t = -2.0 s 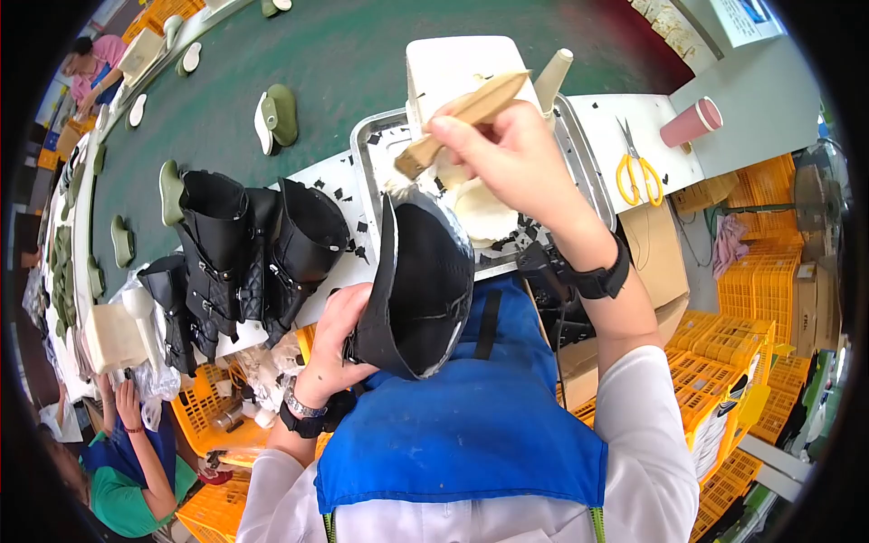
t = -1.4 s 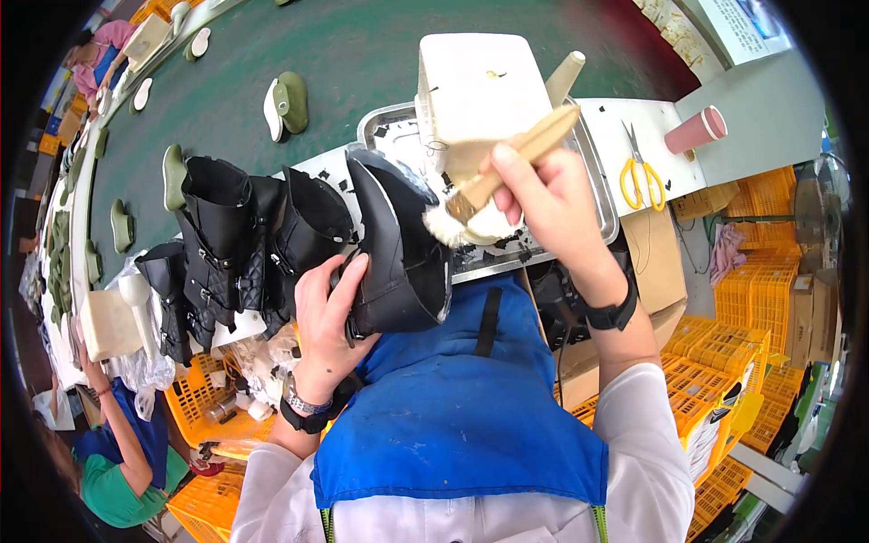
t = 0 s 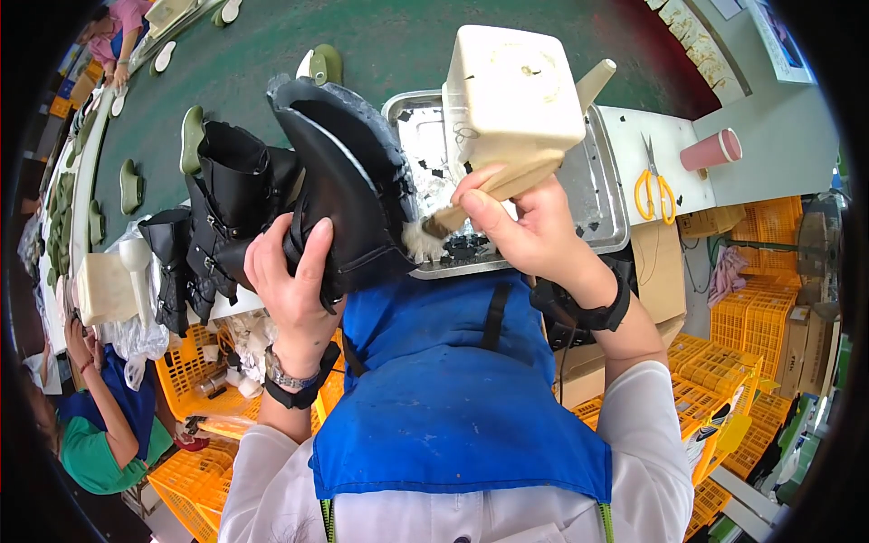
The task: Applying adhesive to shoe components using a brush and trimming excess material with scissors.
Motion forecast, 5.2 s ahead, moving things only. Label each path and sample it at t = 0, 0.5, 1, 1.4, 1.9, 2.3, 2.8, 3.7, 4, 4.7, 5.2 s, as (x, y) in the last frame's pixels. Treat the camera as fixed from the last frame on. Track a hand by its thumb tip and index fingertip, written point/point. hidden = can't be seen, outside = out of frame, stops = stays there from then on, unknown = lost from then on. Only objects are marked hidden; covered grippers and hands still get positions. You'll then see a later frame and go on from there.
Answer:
wooden glue brush: (482, 198) (537, 156) (458, 207) (458, 198) (548, 145) (429, 195) (470, 185) (606, 217) (528, 267) (652, 232) (641, 220)
black buckled boot upper: (346, 204) (332, 205) (265, 199) (257, 223) (359, 292) (377, 302) (381, 303) (324, 176) (330, 186) (282, 128) (106, 310)
left hand: (332, 263)/(317, 218) (339, 287)/(276, 221) (310, 291)/(263, 246) (262, 309)/(261, 235) (260, 285)/(385, 284) (285, 330)/(399, 292) (315, 361)/(389, 280) (329, 249)/(294, 204) (322, 252)/(309, 228) (298, 127)/(270, 93) (121, 309)/(84, 289)
right hand: (461, 207)/(460, 207) (516, 156)/(507, 149) (443, 211)/(449, 213) (452, 205)/(459, 208) (549, 132)/(522, 134) (402, 211)/(393, 203) (444, 200)/(466, 204) (635, 189)/(602, 201) (502, 267)/(497, 266) (668, 225)/(651, 219) (669, 214)/(648, 208)

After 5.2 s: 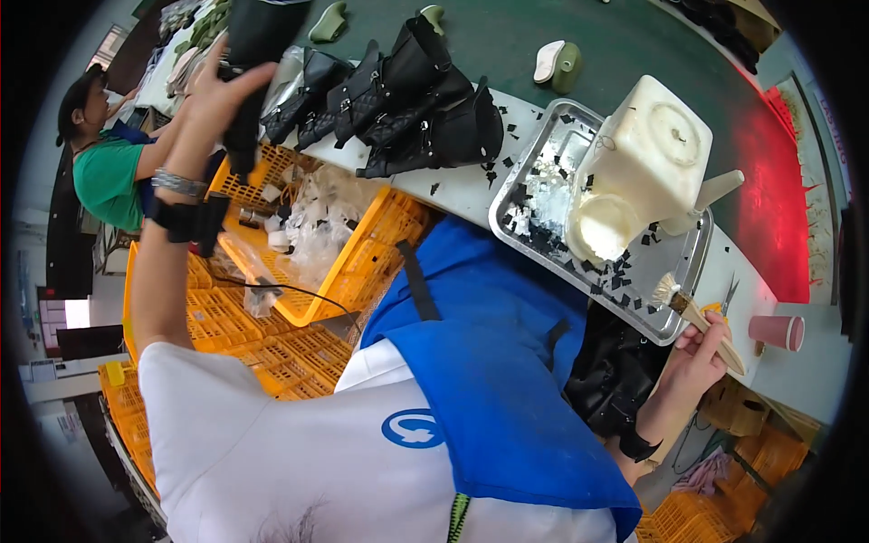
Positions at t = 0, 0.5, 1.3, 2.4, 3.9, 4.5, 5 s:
wooden glue brush: (698, 320) (714, 346) (700, 342) (533, 170) (622, 112) (650, 161) (681, 255)
black buckled boot upper: (258, 54) hidden (528, 36) stops
black buckled boot upper: (441, 138) (441, 138) (441, 138) (441, 138) (441, 138) (441, 138) (468, 134)
right hand: (722, 329)/(709, 314) (729, 351)/(720, 337) (702, 348)/(701, 337) (497, 134)/(491, 137) (617, 58)/(603, 92) (661, 126)/(638, 137) (690, 245)/(680, 243)

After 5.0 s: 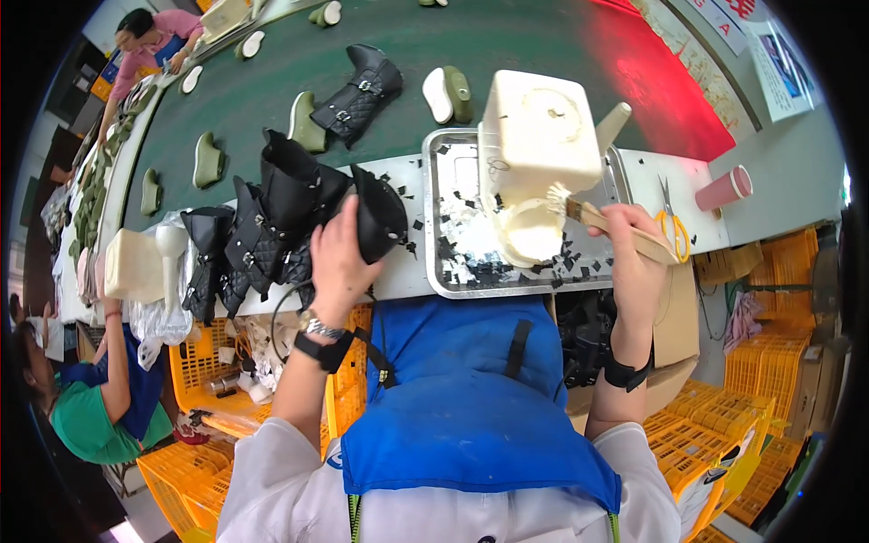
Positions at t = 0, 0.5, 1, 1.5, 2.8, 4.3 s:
wooden glue brush: (611, 227) (579, 227) (566, 233) (528, 212) (529, 159) (514, 178)
black buckled boot upper: (364, 224) (259, 244) (404, 281) (443, 287) (428, 267) (410, 219)
left hand: (376, 258)/(350, 196) (216, 295)/(247, 220) (362, 315)/(385, 270) (391, 314)/(423, 267) (407, 335)/(385, 249) (416, 256)/(407, 206)
right hand: (614, 215)/(604, 215) (572, 220)/(567, 225) (557, 229)/(564, 238) (524, 203)/(515, 206) (514, 150)/(510, 159) (499, 174)/(499, 181)

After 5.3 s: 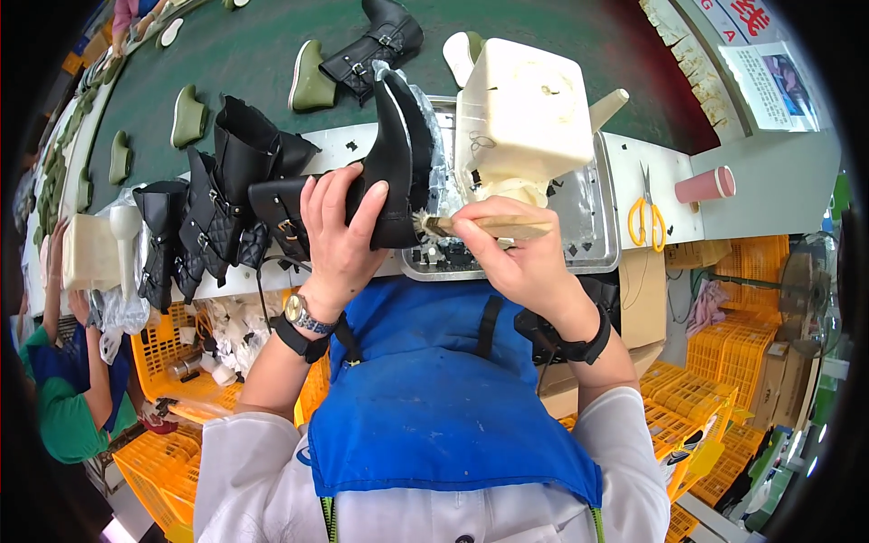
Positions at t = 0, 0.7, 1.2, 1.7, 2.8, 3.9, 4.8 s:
wooden glue brush: (485, 227) (502, 192) (542, 202) (567, 211) (511, 159) (532, 202) (529, 196)
black buckled boot upper: (367, 183) (372, 187) (285, 167) (384, 238) (420, 255) (288, 152) (318, 22)
left hand: (380, 224)/(385, 184) (383, 231)/(374, 179) (247, 213)/(253, 151) (301, 206)/(340, 186) (369, 263)/(389, 228) (242, 183)/(278, 151) (255, 216)/(199, 170)
right hand: (458, 229)/(461, 223) (486, 188)/(485, 183) (533, 198)/(531, 201) (556, 202)/(556, 213) (494, 170)/(499, 169) (524, 206)/(534, 213) (336, 47)/(341, 30)

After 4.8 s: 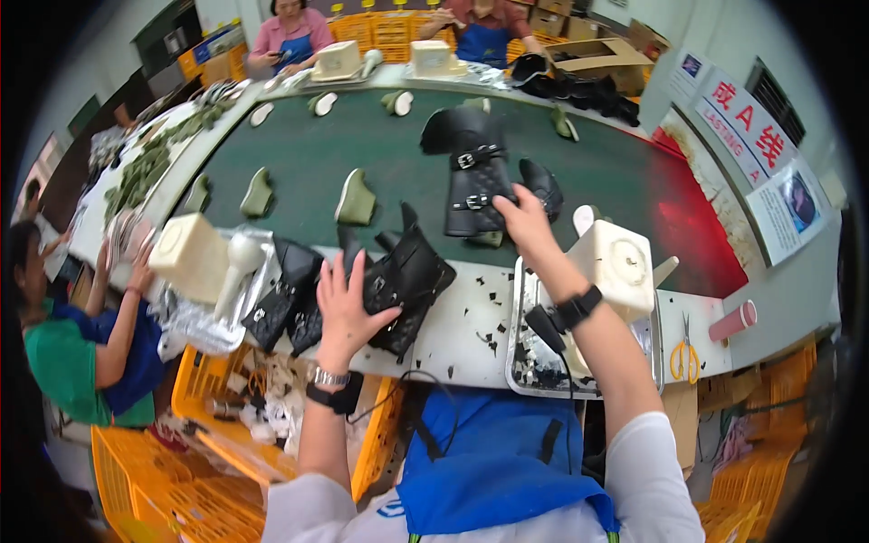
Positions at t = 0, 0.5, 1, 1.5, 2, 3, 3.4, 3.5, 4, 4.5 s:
wooden glue brush: (609, 337) (609, 334) (609, 334) (609, 334) (609, 334) (604, 334) (618, 349) (620, 352) (632, 322) (617, 330)
black buckled boot upper: (472, 170) (422, 190) (457, 193) stops
black buckled boot upper: (421, 299) (421, 299) (421, 299) (441, 290) (507, 298) (480, 336) (498, 343) (497, 350) (532, 363) (516, 363)
black buckled boot upper: (398, 278) (398, 278) (382, 265) (355, 285) (373, 306) stops
left hand: (400, 311)/(369, 255) (397, 334)/(363, 284) (357, 293)/(338, 278) (331, 295)/(317, 282) (516, 358)/(470, 266) (423, 319)/(465, 312) (462, 353)/(474, 320) (464, 364)/(473, 326) (492, 384)/(514, 351) (467, 395)/(499, 355)
right hand: (499, 202)/(500, 188) (431, 207)/(433, 207) (451, 267)/(455, 272) (428, 307)/(425, 312) (462, 382)/(476, 366) (598, 336)/(606, 334) (614, 344)/(616, 344) (615, 347)/(618, 348) (640, 312)/(623, 317) (608, 330)/(601, 327)

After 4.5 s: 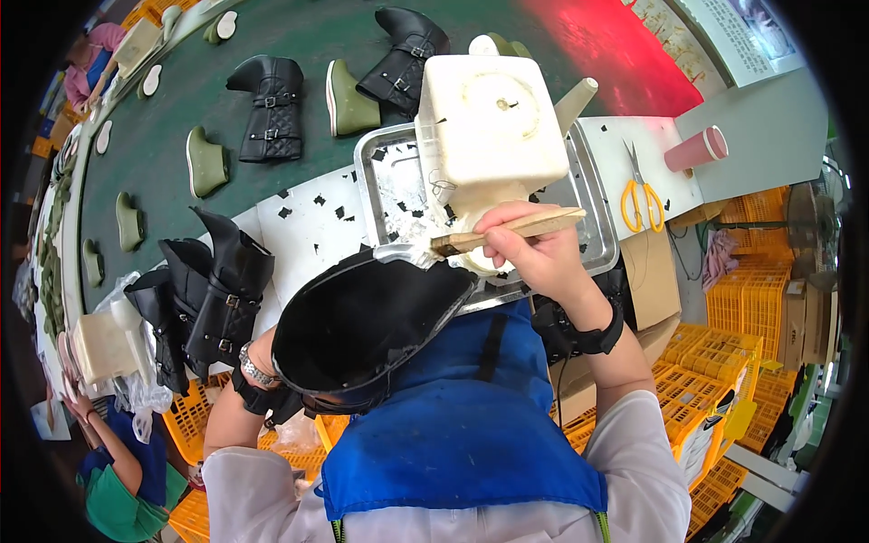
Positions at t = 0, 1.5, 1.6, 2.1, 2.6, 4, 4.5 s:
wooden glue brush: (500, 233) (469, 184) (465, 182) (457, 239) (448, 256) (480, 235) (445, 255)
black buckled boot upper: (360, 330) (376, 290) (372, 287) (336, 259) (306, 251) (311, 236) (242, 260)
left hand: (326, 385)/(358, 302) (354, 333)/(336, 262) (350, 328)/(333, 258) (336, 299)/(306, 239) (321, 290)/(293, 233) (310, 281)/(273, 221) (221, 308)/(234, 243)
right hand: (487, 234)/(476, 229) (450, 180)/(451, 181) (447, 181)/(447, 180) (433, 235)/(444, 228) (427, 258)/(433, 251) (463, 234)/(458, 225) (438, 255)/(442, 250)

